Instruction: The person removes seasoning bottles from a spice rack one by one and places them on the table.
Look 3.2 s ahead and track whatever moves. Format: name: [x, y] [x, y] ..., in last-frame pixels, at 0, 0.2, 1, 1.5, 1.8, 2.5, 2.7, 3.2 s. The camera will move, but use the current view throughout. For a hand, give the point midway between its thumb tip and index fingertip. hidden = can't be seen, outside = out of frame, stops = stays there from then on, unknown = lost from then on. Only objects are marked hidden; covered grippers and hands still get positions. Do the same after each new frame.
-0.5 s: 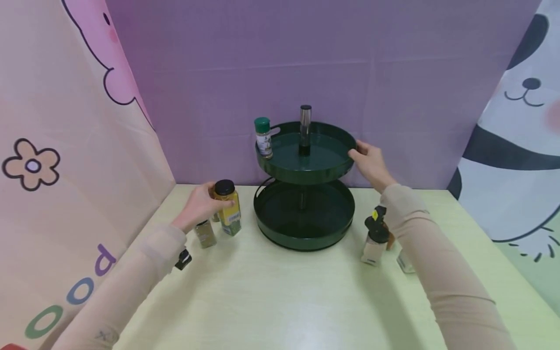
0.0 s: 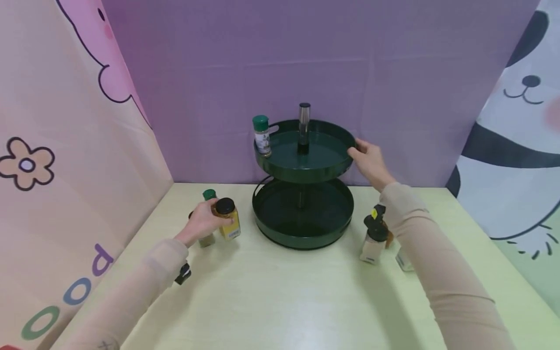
yellow spice jar with black lid: [228, 219] [229, 224] [229, 234] stops
left hand: [229, 211] [229, 214] [230, 226] [231, 228] [231, 228] [232, 224] [233, 214] unknown

